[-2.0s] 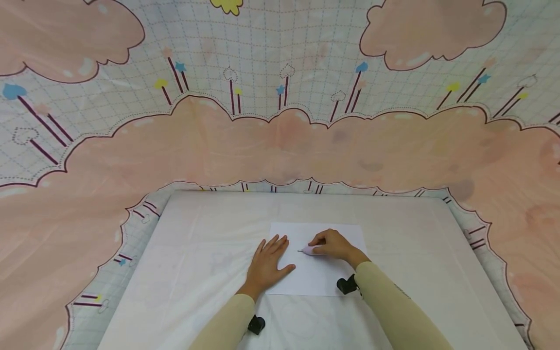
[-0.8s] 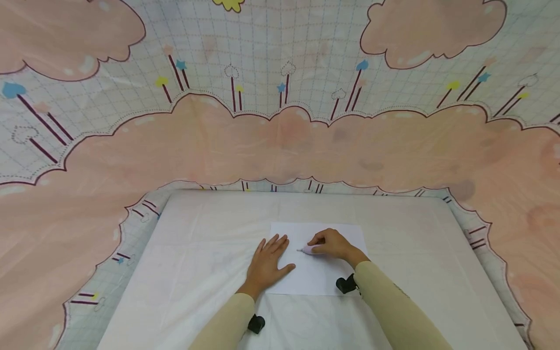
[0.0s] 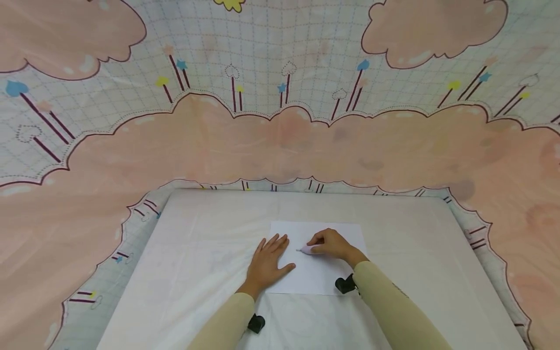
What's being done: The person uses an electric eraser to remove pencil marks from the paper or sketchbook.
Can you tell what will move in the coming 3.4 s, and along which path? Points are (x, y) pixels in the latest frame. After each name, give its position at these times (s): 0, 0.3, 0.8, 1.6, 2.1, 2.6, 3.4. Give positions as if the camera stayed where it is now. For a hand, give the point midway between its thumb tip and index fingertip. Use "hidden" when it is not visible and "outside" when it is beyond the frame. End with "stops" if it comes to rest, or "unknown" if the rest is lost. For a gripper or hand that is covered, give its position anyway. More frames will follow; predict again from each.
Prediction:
light purple electric eraser: (307, 250) (312, 250) (318, 250) (363, 241) (383, 249) (382, 251) hidden
right hand: (303, 249) (308, 248) (314, 248) (357, 242) (376, 250) (375, 252) unknown

